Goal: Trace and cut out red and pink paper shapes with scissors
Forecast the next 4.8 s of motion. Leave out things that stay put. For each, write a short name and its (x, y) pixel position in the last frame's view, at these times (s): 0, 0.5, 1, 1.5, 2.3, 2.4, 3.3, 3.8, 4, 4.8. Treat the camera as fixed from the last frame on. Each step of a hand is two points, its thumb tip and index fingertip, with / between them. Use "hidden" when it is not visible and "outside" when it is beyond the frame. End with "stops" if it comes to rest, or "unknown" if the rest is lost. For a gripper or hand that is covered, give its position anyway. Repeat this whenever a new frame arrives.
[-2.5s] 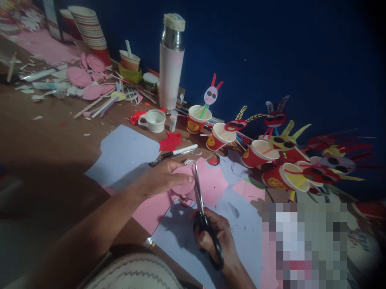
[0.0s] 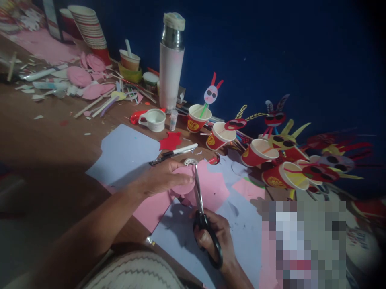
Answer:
jagged pink paper piece: (211, 185) (210, 186) (208, 188) (207, 190) (207, 189) (206, 189) (205, 191) stops
right hand: (196, 233)/(193, 229) (194, 234)/(190, 225) (196, 236)/(189, 223) stops

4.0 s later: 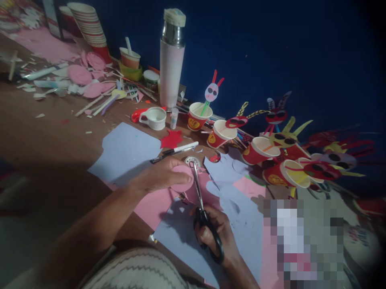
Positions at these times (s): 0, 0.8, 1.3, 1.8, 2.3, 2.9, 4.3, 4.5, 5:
jagged pink paper piece: (204, 189) (204, 190) (204, 190) (205, 191) (205, 191) (205, 190) (205, 189) (201, 184) (196, 184)
right hand: (197, 233)/(191, 219) (196, 232)/(191, 219) (193, 231)/(194, 224) (195, 229)/(192, 220) (196, 233)/(191, 220) (193, 231)/(191, 222) (194, 231)/(192, 223) (193, 232)/(192, 223) (197, 225)/(197, 215)

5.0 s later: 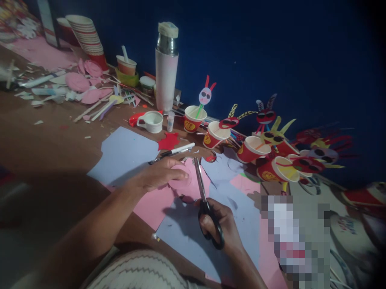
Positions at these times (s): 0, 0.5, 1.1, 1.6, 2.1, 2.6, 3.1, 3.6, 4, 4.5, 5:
black-handled scissors: (205, 205) (204, 213) (202, 215) (203, 215) (205, 214) (220, 203) (231, 208) (224, 213) (246, 212) (242, 197) (237, 196)
pink paper circle: (179, 176) (182, 180) (182, 180) (182, 181) (182, 182) (186, 180) (187, 174) hidden hidden hidden hidden
left hand: (190, 176)/(186, 181) (194, 186)/(194, 189) (191, 189)/(197, 186) (191, 189)/(195, 188) (192, 191)/(196, 188) (197, 185)/(195, 186) (193, 179)/(199, 172) (225, 199)/(212, 195) (192, 150)/(188, 162) (195, 176)/(201, 167) (185, 162)/(179, 161)
right hand: (195, 220)/(195, 212) (200, 231)/(193, 214) (198, 233)/(192, 219) (197, 232)/(194, 221) (195, 231)/(195, 220) (211, 213)/(210, 202) (228, 219)/(219, 204) (244, 229)/(210, 229) (248, 228)/(231, 213) (241, 205)/(244, 196) (239, 206)/(241, 196)

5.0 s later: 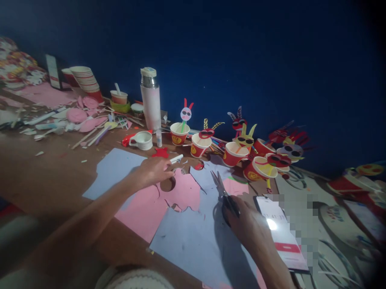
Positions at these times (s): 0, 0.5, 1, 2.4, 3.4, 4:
black-handled scissors: (226, 199) (223, 195) (222, 194) (222, 195) (222, 196) (200, 243)
jagged pink paper piece: (184, 191) (182, 190) (156, 196) (154, 199) stops
left hand: (174, 172)/(168, 173) (170, 176)/(164, 180) (154, 176)/(152, 180) (135, 213)/(134, 219) (137, 217)/(136, 220) (143, 212)/(146, 215)
right hand: (229, 209)/(230, 199) (227, 203)/(231, 196) (223, 204)/(223, 200) (225, 205)/(229, 198) (226, 207)/(230, 201) (214, 272)/(197, 252)

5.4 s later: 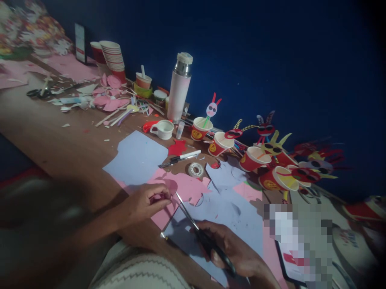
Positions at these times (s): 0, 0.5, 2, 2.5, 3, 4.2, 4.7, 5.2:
black-handled scissors: (199, 231) (200, 231) (231, 209) (226, 196) (229, 209) stops
jagged pink paper piece: (186, 187) (186, 187) (186, 187) (186, 187) (184, 191) (166, 151) (167, 158) (167, 158)
pink paper circle: hidden hidden hidden hidden hidden (146, 112) (159, 133) (166, 141)
thin curved pink paper scrap: (169, 193) (168, 193) (131, 171) (109, 168) (88, 166) stops
left hand: (168, 199)/(170, 200) (169, 199)/(168, 195) (143, 175)/(143, 174) unknown
right hand: (210, 255)/(192, 240) (203, 255)/(192, 237) (240, 220)/(236, 209) (217, 210)/(215, 202) (196, 201)/(192, 195) (179, 170)/(177, 166) (182, 144)/(181, 140) (179, 146)/(185, 143)

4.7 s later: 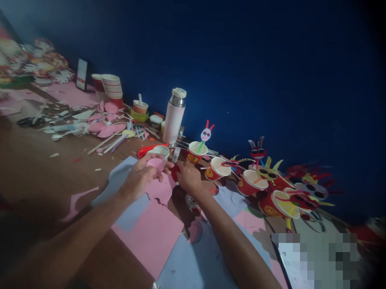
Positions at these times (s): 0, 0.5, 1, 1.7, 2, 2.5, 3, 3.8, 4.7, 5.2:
pink paper circle: (156, 166) (163, 172) (164, 176) (193, 246) (210, 286) (214, 284) (209, 285) (214, 266) (214, 266) hidden
red paper piece: (175, 172) (177, 171) (178, 174) (240, 232) (245, 240) (238, 243) (238, 243) (235, 241) (239, 235) (216, 258)
left hand: (161, 172)/(164, 160) (168, 174)/(169, 174) (168, 178)/(171, 172) (216, 250)/(223, 256) outside outside outside (212, 265)/(217, 258) outside/(217, 284) (221, 264)/(216, 254)
right hand: (179, 171)/(177, 166) (176, 172)/(182, 168) (186, 176)/(184, 174) (258, 247)/(255, 245) (263, 254)/(260, 253) (254, 255)/(250, 252) (254, 254)/(250, 250) (252, 251)/(247, 248) (256, 246)/(253, 245) (234, 265)/(234, 270)

